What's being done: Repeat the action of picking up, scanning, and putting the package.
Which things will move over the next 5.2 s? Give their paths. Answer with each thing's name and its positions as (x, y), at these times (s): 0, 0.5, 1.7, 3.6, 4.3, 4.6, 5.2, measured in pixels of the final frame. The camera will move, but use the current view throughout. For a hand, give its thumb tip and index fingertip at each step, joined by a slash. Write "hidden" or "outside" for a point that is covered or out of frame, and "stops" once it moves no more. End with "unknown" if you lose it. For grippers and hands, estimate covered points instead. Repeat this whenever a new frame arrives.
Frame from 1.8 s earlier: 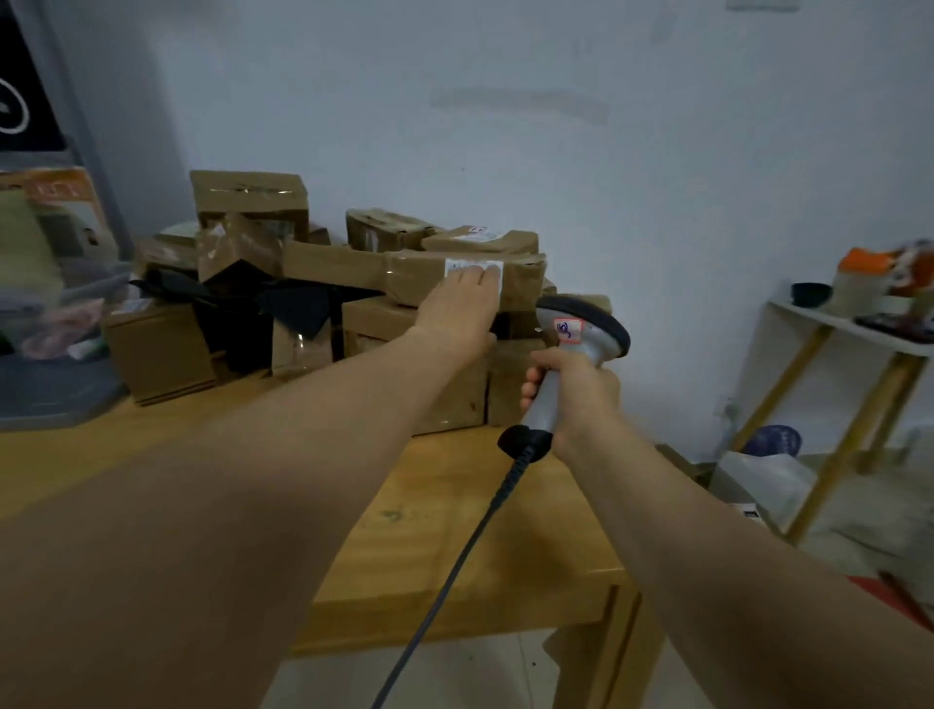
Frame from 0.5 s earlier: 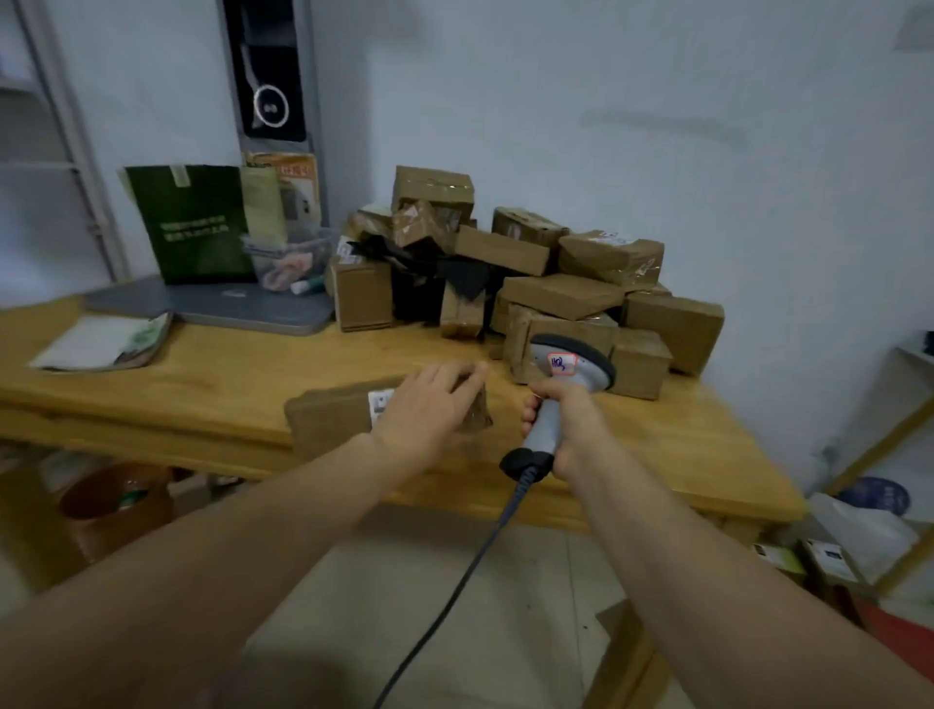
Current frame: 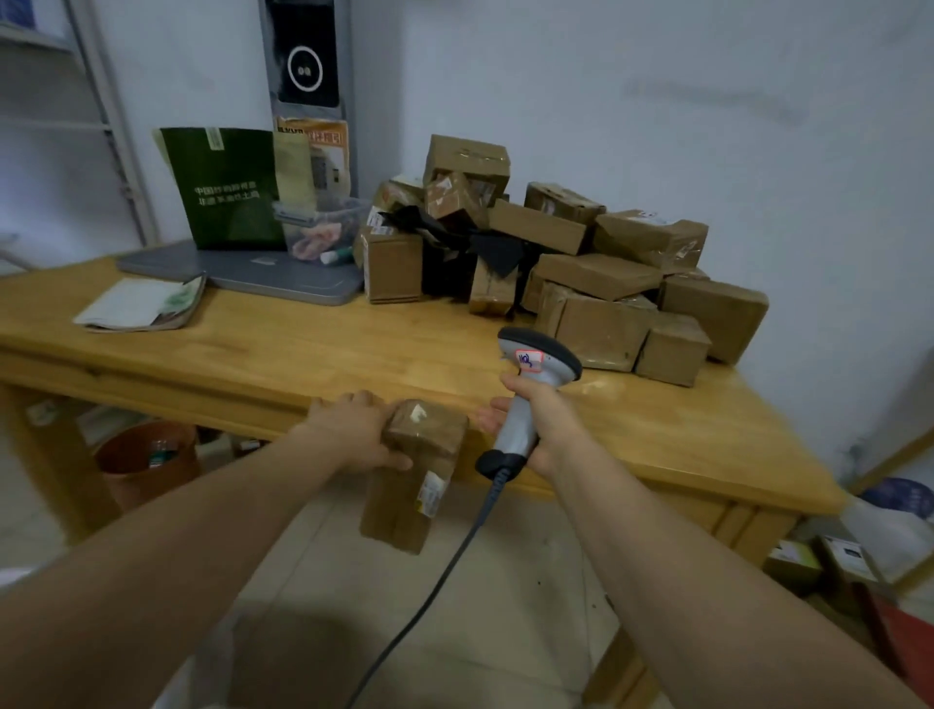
gray corded barcode scanner: (528, 384) (534, 399) (501, 377) (373, 364) (124, 542) (104, 561) (438, 395)
long narrow cardboard box: (413, 475) (398, 430) (387, 362) (251, 328) hidden hidden hidden
left hand: (415, 459)/(397, 401) (414, 395)/(401, 349) (341, 402)/(317, 305) (214, 262)/(178, 241) unknown
right hand: (490, 379)/(491, 392) (498, 394)/(503, 401) (462, 376)/(473, 383) (325, 398)/(347, 392) (72, 590)/(88, 585) (55, 602)/(72, 598) (399, 395)/(405, 409)

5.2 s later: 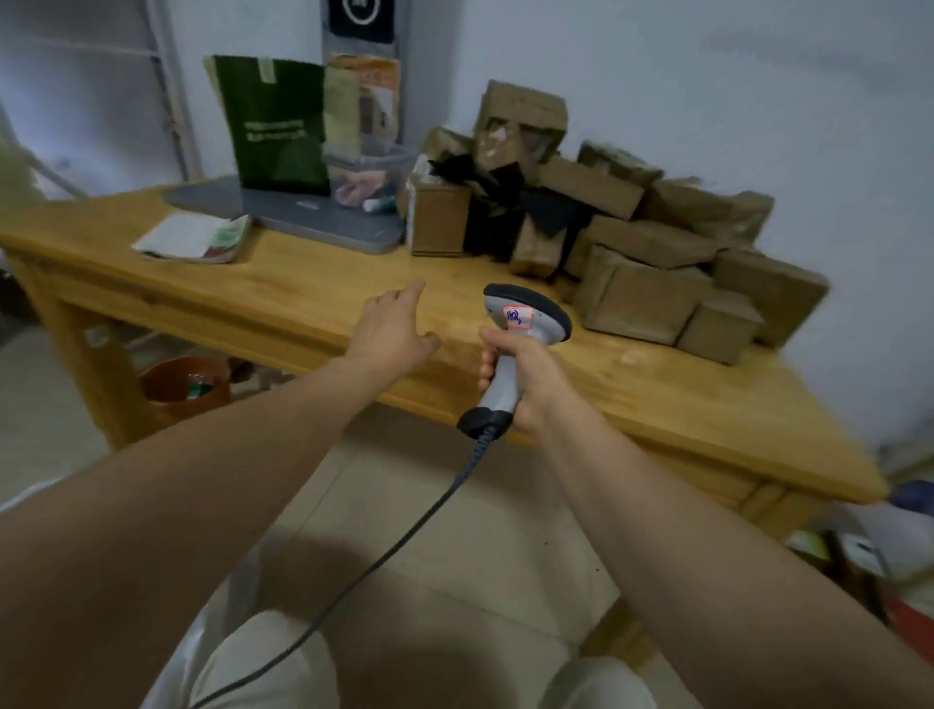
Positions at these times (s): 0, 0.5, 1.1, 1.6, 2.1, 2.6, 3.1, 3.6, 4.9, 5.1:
gray corded barcode scanner: (515, 341) (737, 327) (746, 336) (762, 351) (787, 361) (712, 356) (652, 340) (659, 324) (412, 332) (298, 368)
taped cardboard box labeled 032: (639, 298) (639, 298) (652, 307) (656, 303) (644, 332) (578, 345) (549, 336) (529, 275) (276, 291) (165, 370)
left hand: (438, 332)/(415, 274) (642, 291)/(648, 242) (652, 312)/(658, 274) (648, 282)/(652, 260) (663, 287)/(631, 271) (581, 300)/(574, 287) (568, 320)/(545, 335) (537, 310)/(505, 293) (255, 284)/(224, 303) (135, 360)/(122, 386)
right hand: (476, 337)/(482, 350) (694, 327)/(704, 331) (706, 335)/(713, 338) (720, 349)/(728, 352) (746, 350)/(753, 357) (675, 343)/(685, 350) (608, 337)/(644, 335) (615, 312)/(628, 324) (361, 330)/(373, 347) (249, 364)/(261, 391)

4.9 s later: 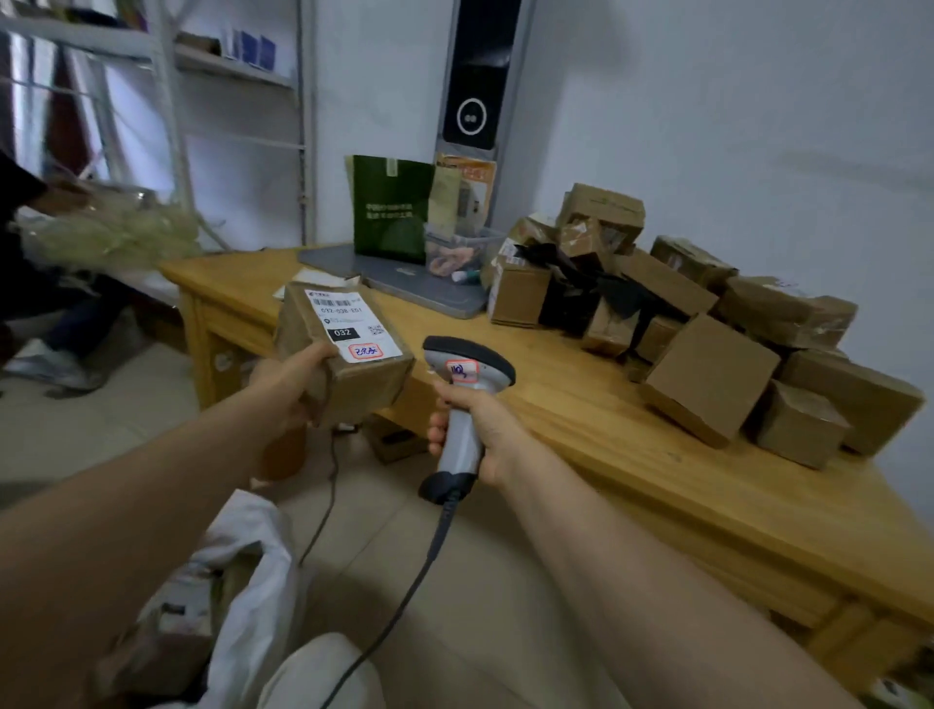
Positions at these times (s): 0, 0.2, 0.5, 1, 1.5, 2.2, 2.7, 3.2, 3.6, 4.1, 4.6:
gray corded barcode scanner: (466, 395) (367, 418) (271, 491) (265, 502) (467, 421) (761, 422) (744, 405) (690, 401) (694, 426) (642, 402) (625, 397)
taped cardboard box labeled 032: (344, 351) (234, 413) hidden hidden hidden hidden hidden hidden hidden hidden hidden
flat cardboard mailer box: (709, 379) (709, 379) (709, 379) (709, 379) (709, 379) (699, 370) (683, 378) (618, 380) (611, 359) (562, 309) (545, 308)
left hand: (338, 345)/(309, 359) (234, 401)/(214, 422) unknown
right hand: (424, 390)/(431, 406) (329, 411)/(336, 435) (228, 497)/(240, 514) (225, 507)/(235, 519) (431, 436)/(440, 438) (722, 409)/(719, 407) (708, 402)/(721, 402) (653, 390)/(652, 386) (656, 412)/(665, 426) (594, 404)/(609, 408) (579, 397)/(596, 402)

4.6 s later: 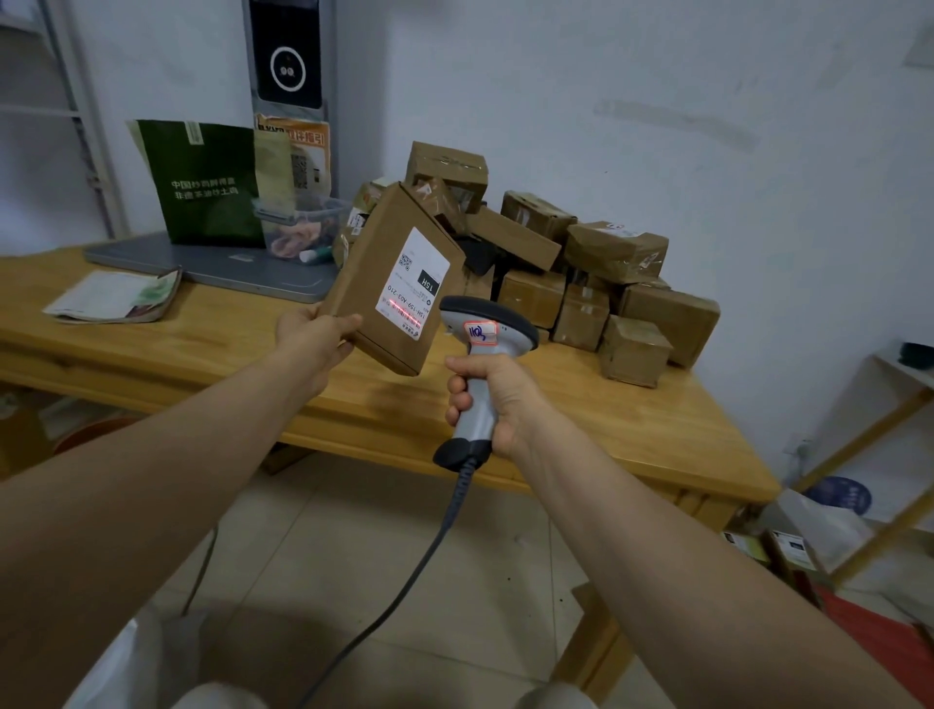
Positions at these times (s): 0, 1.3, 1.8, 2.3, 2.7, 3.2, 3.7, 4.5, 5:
gray corded barcode scanner: (482, 361) (62, 561) (44, 603) (116, 557) (363, 415) (650, 377) (699, 386) (631, 421) (613, 428)
flat cardboard mailer box: (394, 278) outside outside outside stops
small cardboard box labeled 070: (633, 351) (633, 351) (633, 351) (633, 351) (633, 351) (633, 351) (629, 336) (522, 381) (512, 366)
left hand: (359, 317)/(339, 307) outside outside outside (279, 426)/(271, 377) (558, 349)/(564, 317) (667, 361)/(659, 333) (518, 358)/(515, 357) (518, 368)/(495, 347)
right hand: (436, 370)/(454, 372) outside/(8, 598) outside (73, 586)/(80, 587) (326, 425)/(338, 429) (611, 372)/(623, 373) (664, 380)/(677, 382) (595, 419)/(609, 423) (570, 433)/(585, 434)

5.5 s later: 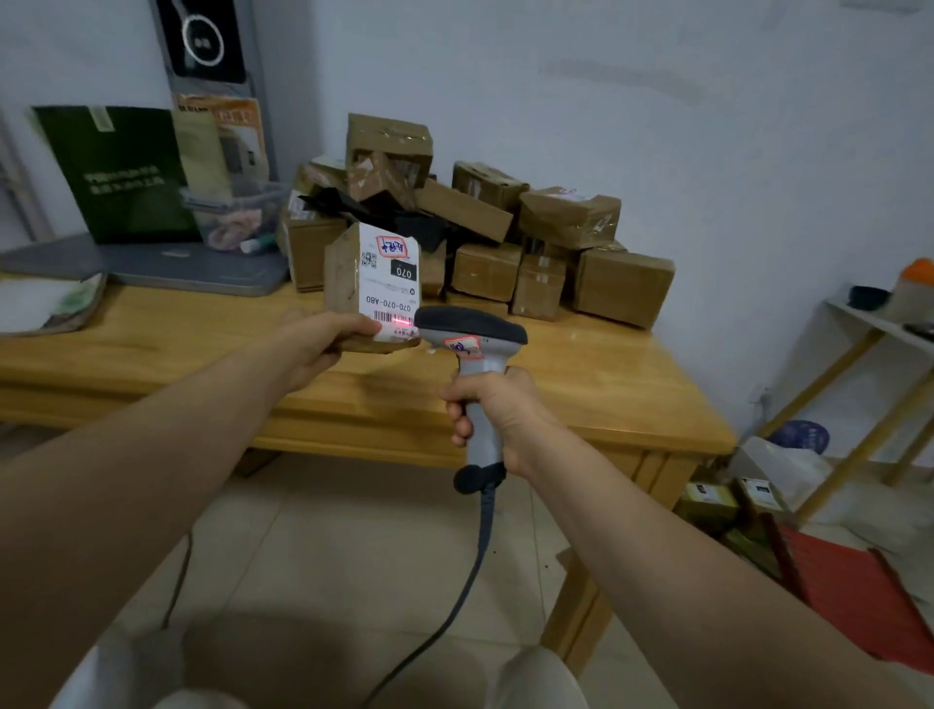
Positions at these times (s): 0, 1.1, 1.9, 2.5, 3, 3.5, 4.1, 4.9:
gray corded barcode scanner: (476, 374) (315, 386) (21, 634) (12, 661) outside outside outside outside
small cardboard box labeled 070: (372, 287) (184, 321) outside outside outside stops
large white woven sack: (124, 672) (124, 672) (124, 672) (124, 672) outside outside outside outside
left hand: (376, 329)/(355, 319) (198, 364)/(174, 361) outside outside unknown
right hand: (436, 395)/(452, 392) (264, 417)/(277, 408) outside outside/(34, 681) outside outside outside outside

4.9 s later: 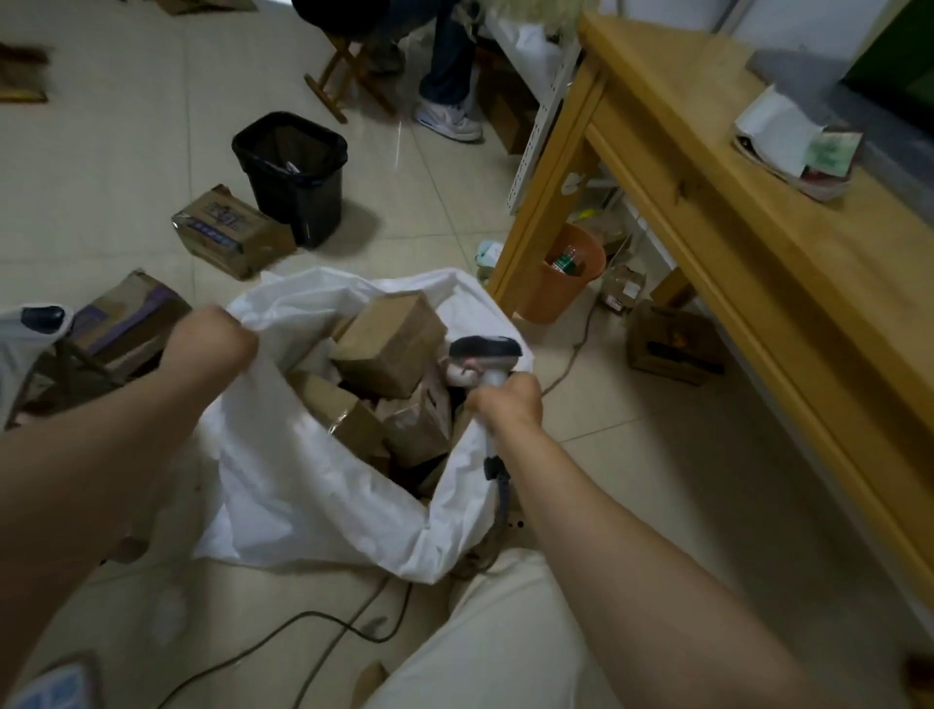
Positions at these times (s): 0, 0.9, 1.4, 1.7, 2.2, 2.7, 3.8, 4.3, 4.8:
gray corded barcode scanner: (489, 371) (530, 323) (510, 321) (552, 290) (510, 324) (592, 221) (669, 218) (640, 344) (724, 487)
taped cardboard box labeled 032: (388, 342) (375, 342) (392, 330) (363, 338) stops
large white woven sack: (365, 424) (376, 429) (372, 426) (380, 413) (375, 433) (358, 375) (388, 397) (400, 441) (385, 451)
left hand: (240, 333)/(233, 346) (337, 350)/(314, 331) (343, 349)/(336, 334) unknown
right hand: (467, 386)/(483, 379) (508, 346)/(524, 334) (488, 345)/(507, 333) (527, 313)/(555, 299) (472, 349)/(507, 334) (541, 245)/(575, 228) (623, 243)/(650, 229) (604, 360)/(625, 356) (681, 435)/(650, 492)

